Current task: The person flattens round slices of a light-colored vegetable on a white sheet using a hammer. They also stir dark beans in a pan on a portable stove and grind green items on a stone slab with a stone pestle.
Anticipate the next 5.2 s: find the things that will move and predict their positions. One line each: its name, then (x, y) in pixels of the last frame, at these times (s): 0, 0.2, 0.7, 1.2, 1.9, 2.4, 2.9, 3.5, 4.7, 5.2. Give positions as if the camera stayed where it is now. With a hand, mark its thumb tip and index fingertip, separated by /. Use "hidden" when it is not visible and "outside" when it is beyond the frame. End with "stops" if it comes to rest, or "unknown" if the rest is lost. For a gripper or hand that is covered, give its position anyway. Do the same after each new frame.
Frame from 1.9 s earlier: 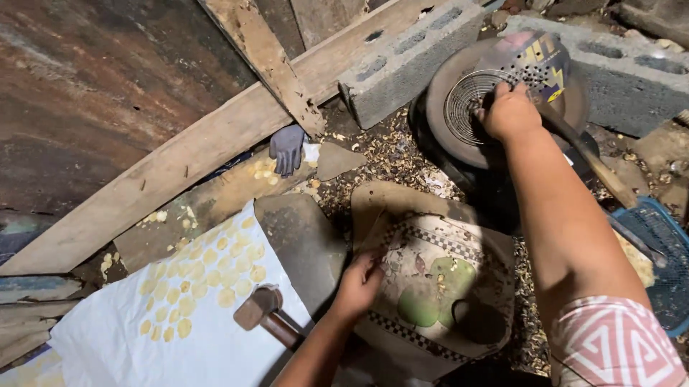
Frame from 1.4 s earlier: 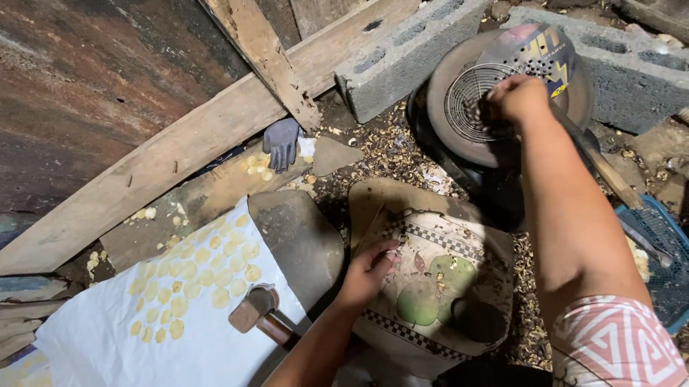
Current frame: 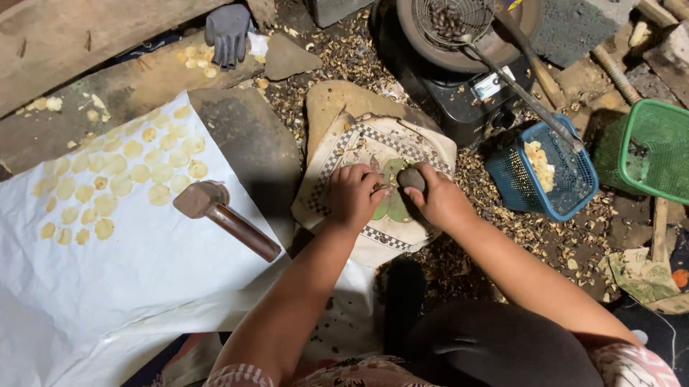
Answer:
round gray stone pestle: (411, 180) (398, 173) (393, 174) (379, 177) (394, 175) (378, 188) (393, 181) (386, 173) (372, 173) (361, 167)
handful of roasted nut kernels: (377, 188) hidden hidden hidden hidden hidden (375, 203) stops
left hand: (383, 193)/(381, 182) (371, 187)/(370, 180) (359, 186)/(360, 180) (363, 186)/(365, 176) (371, 189)/(363, 185) (364, 187)/(359, 182) (377, 192)/(373, 183) (356, 186)/(351, 181) (360, 202)/(346, 178) (333, 213)/(332, 197)
right hand: (411, 194)/(417, 169) (398, 186)/(403, 159) (393, 185)/(399, 165) (380, 195)/(382, 171) (392, 182)/(404, 163) (383, 202)/(384, 178) (395, 196)/(394, 169) (389, 187)/(392, 165) (375, 185)/(377, 161) (366, 176)/(364, 154)

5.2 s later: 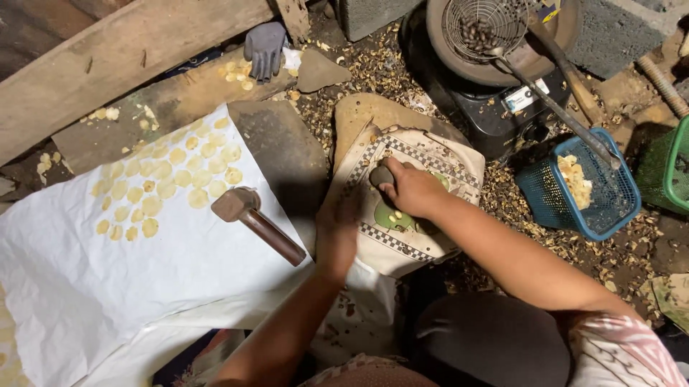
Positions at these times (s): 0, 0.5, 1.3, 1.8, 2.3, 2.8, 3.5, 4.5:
round gray stone pestle: (382, 177) (421, 167) (427, 171) stops
metal hammer with brown handle: (252, 218) (252, 218) (252, 218) (252, 218) (252, 218) (252, 218) (252, 218) (274, 220)
handful of roasted nut kernels: (395, 216) (395, 216) (375, 190) (394, 217) (398, 214) (398, 208) (214, 191) (198, 206)
left hand: (354, 221)/(353, 205) (305, 198)/(311, 185) (322, 214)/(324, 210) (352, 226)/(350, 223) (375, 217)/(378, 215) (388, 216)/(389, 211) (225, 204)/(239, 173) (200, 212)/(191, 199)
right hand: (387, 187)/(386, 165) (418, 195)/(409, 163) (379, 199)/(379, 196) (404, 216)/(405, 212) (406, 208)/(407, 202) (410, 225)/(405, 214) (376, 206)/(363, 180) (268, 239)/(290, 231)

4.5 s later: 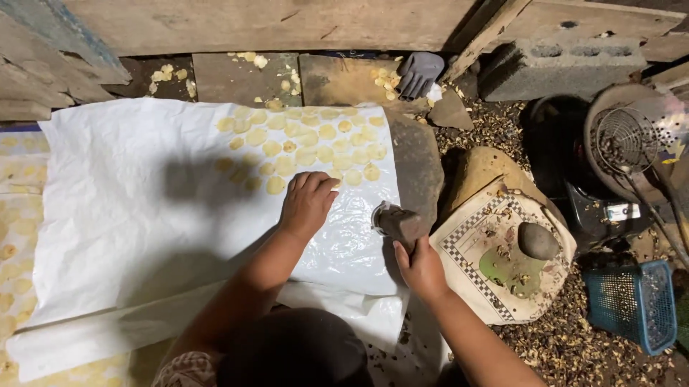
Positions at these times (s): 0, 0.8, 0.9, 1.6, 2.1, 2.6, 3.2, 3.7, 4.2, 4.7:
metal hammer with brown handle: (403, 231) (399, 200) (397, 203) (396, 185) (399, 188) (399, 190) (400, 191) (398, 199) stops
handful of roasted nut kernels: (335, 188) (352, 183) (349, 184) (328, 192) (313, 198) (313, 198) (311, 196) (309, 201) (308, 194) hidden
left hand: (337, 195)/(336, 180) (353, 195)/(350, 182) (339, 200)/(337, 182) (331, 196)/(341, 188) (245, 148)/(249, 143) (300, 216)/(302, 221) (310, 186)/(311, 180) (310, 214)/(305, 193) (309, 198)/(309, 187) (314, 207)/(311, 185)
right hand: (393, 246)/(413, 247) (395, 211)/(414, 203) (387, 213)/(408, 209) (388, 197)/(408, 193) (394, 200)/(415, 197) (390, 206)/(418, 195) (395, 206)/(421, 193) (323, 251)/(323, 239) (324, 220)/(325, 215) (346, 202)/(348, 196)

